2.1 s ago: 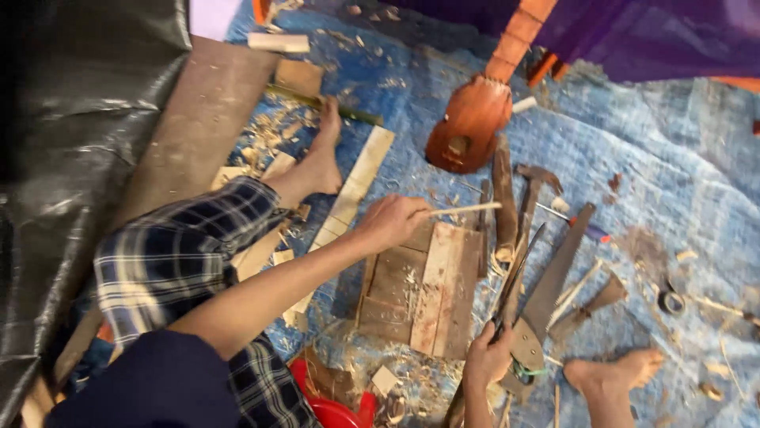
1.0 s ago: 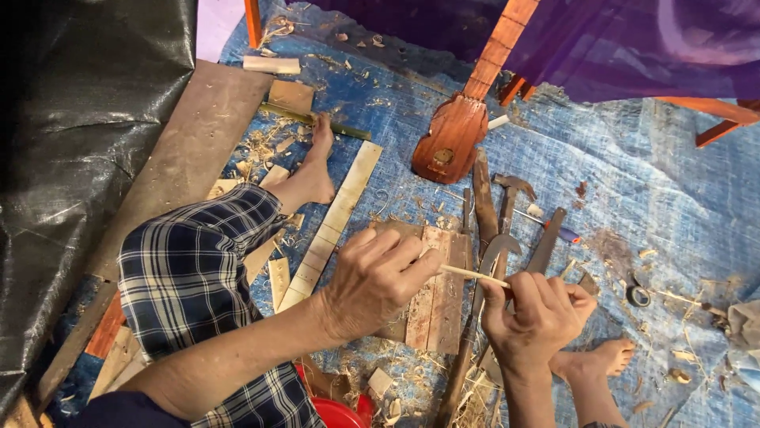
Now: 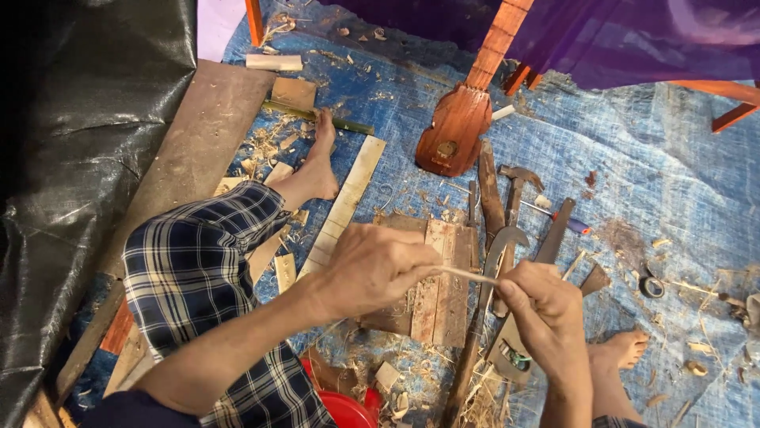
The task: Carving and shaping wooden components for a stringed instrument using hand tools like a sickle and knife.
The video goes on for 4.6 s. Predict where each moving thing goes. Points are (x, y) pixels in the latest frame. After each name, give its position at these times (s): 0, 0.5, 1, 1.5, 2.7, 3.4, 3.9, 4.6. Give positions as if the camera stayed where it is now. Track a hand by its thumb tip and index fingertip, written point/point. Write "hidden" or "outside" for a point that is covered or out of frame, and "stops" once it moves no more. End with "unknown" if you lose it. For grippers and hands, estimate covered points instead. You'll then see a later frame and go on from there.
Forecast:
pale wooden fretboard plank: (340, 218) (340, 218) (339, 216) (349, 194) (487, 219) (476, 237) (470, 239) (469, 240)
long thin bamboo stick: (461, 273) hidden hidden hidden (411, 273) stops
short thin bamboo piece: hidden (482, 261) (470, 263) (475, 238) (467, 242) (464, 250) stops
left hand: (434, 263)/(434, 270) (395, 201)/(401, 188) (314, 263)/(307, 258) (327, 228)/(331, 225) (415, 287)/(424, 287) stops
right hand: (500, 284)/(494, 307) (490, 267)/(470, 258) (479, 259)/(477, 249) (478, 259)/(478, 246) (487, 249)/(488, 259) (496, 249)/(489, 265) (496, 253)/(488, 266) (478, 259)/(476, 262)

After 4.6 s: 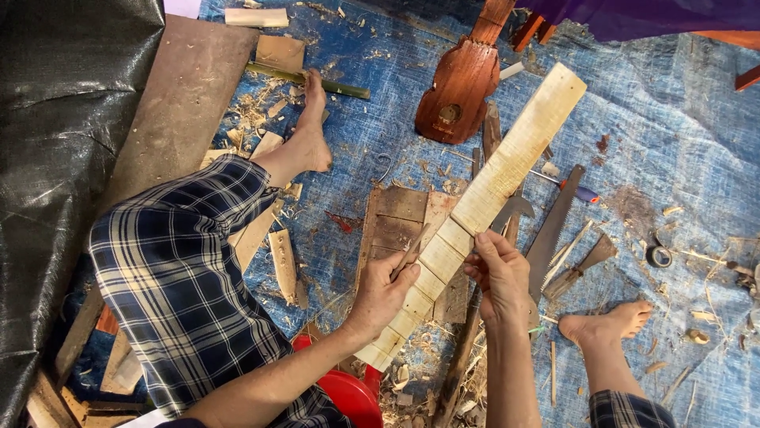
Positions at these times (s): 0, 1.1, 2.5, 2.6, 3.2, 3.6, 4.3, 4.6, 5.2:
pale wooden fretboard plank: (474, 216) (474, 206) (467, 219) (466, 221) (473, 234) (563, 266) (553, 312) (567, 309) (568, 307)
long thin bamboo stick: (411, 251) (441, 257) (440, 260) (440, 261) (445, 256) (425, 233) (413, 230) (410, 228) (407, 225)
short thin bamboo piece: (463, 226) (454, 235) (453, 236) (452, 238) (461, 240) (546, 276) (546, 315) (563, 311) (565, 320)
left hand: (414, 268)/(423, 272) (420, 245)/(421, 254) (416, 248)/(417, 261) (416, 247)/(418, 261) (418, 250)/(412, 260) (406, 232)/(407, 240) (391, 230)/(397, 238) (392, 230)/(398, 233) (391, 227)/(397, 225)
right hand: (482, 235)/(480, 238) (472, 239)/(470, 241) (470, 240)/(469, 243) (469, 241)/(468, 244) (477, 245)/(476, 249) (557, 288)/(560, 286) (644, 294)/(643, 308) (573, 324)/(573, 323) (655, 299)/(644, 307)

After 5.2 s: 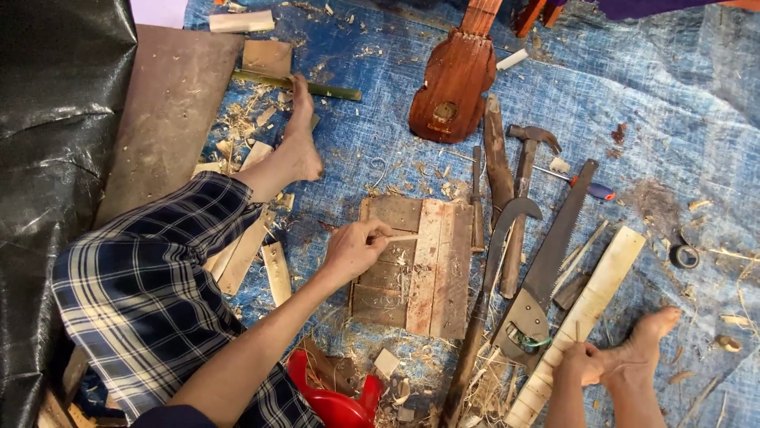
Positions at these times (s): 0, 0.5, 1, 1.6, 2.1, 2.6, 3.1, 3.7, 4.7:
long-handled sickle: (481, 304) (490, 304) (505, 304) (473, 299) (474, 299) (476, 297) stops
long thin bamboo stick: (399, 238) (421, 218) (468, 213) (481, 218) (479, 216) (478, 214) stops
left hand: (382, 240)/(389, 237) (406, 221)/(406, 225) (452, 207)/(451, 211) (455, 213)/(461, 212) (442, 212)/(455, 208) (452, 201)/(450, 210) (433, 210)/(443, 210) stops
right hand: (679, 314)/(668, 319) (476, 306)/(499, 300) (491, 316)/(509, 313) (468, 315)/(483, 295) (470, 317)/(481, 295) (474, 313)/(481, 293) stops

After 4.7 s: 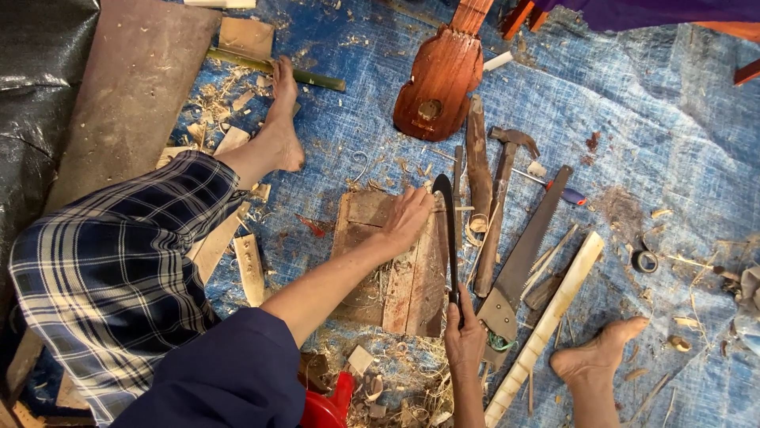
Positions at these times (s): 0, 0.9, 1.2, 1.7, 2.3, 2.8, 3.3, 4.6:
long-handled sickle: (454, 289) (476, 274) (452, 283) (468, 287) (455, 289) (482, 280) (455, 286) (484, 291)
long thin bamboo stick: (455, 208) (450, 211) (449, 208) (446, 205) (458, 209) (454, 208) (460, 213) (464, 195)
left hand: (413, 208)/(425, 209) (408, 213)/(429, 207) (417, 207)/(426, 214) (411, 204)/(425, 205) (419, 205)/(428, 208) (413, 212)/(426, 210) (415, 210)/(435, 209) (456, 228)/(463, 221)
right hand: (453, 305)/(461, 286) (471, 298)/(484, 274) (453, 301)/(461, 279) (464, 306)/(477, 285) (455, 305)/(463, 286) (479, 294)/(489, 268) (455, 303)/(465, 281) (460, 293)/(465, 291)

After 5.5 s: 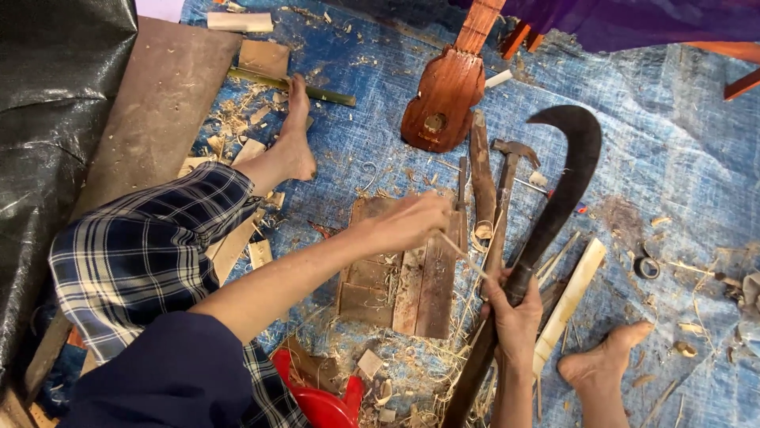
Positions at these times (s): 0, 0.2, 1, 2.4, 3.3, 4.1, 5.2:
long-handled sickle: (519, 279) (520, 291) (464, 294) (448, 282) (427, 327) stops
long thin bamboo stick: (463, 256) (460, 215) (470, 217) (390, 145) (449, 272) (464, 258) (466, 319)
left hand: (437, 229)/(432, 237) (427, 210)/(436, 215) (424, 213)/(440, 215) (370, 174)/(366, 177) (433, 258)/(403, 259) (455, 252)/(423, 268) (454, 322)/(450, 332)
right hand: (487, 283)/(500, 273) (490, 292)/(505, 293) (465, 306)/(472, 288) (442, 295)/(453, 285) (463, 267)/(473, 282) (473, 253)/(489, 296) (502, 298)/(489, 332)

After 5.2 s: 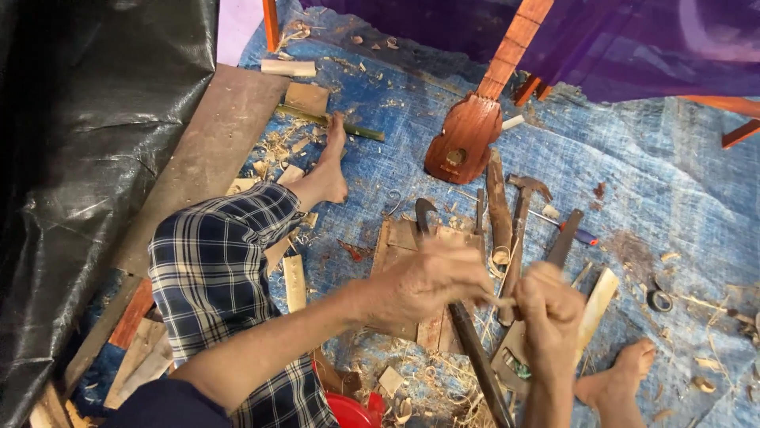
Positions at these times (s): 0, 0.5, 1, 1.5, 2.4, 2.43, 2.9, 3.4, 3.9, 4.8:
long thin bamboo stick: (493, 300) (489, 268) (487, 270) (489, 270) (491, 272) (491, 272) (518, 257) (483, 253) (477, 257) (443, 271)
left hand: (484, 296)/(481, 308) (479, 260)/(477, 269) (486, 264)/(477, 278) (472, 257)/(467, 265) (480, 259)/(474, 279) (483, 260)/(475, 280) (499, 242)/(516, 250) (480, 237)/(487, 233) (466, 237)/(462, 238) (446, 258)/(443, 259)
right hand: (522, 283)/(512, 317) (490, 268)/(507, 311) (503, 270)/(504, 313) (486, 279)/(490, 274) (487, 277)/(485, 279) (490, 277)/(485, 282) (554, 270)/(528, 271) (509, 272)/(497, 261) (501, 269)/(493, 278) (444, 277)/(438, 278)

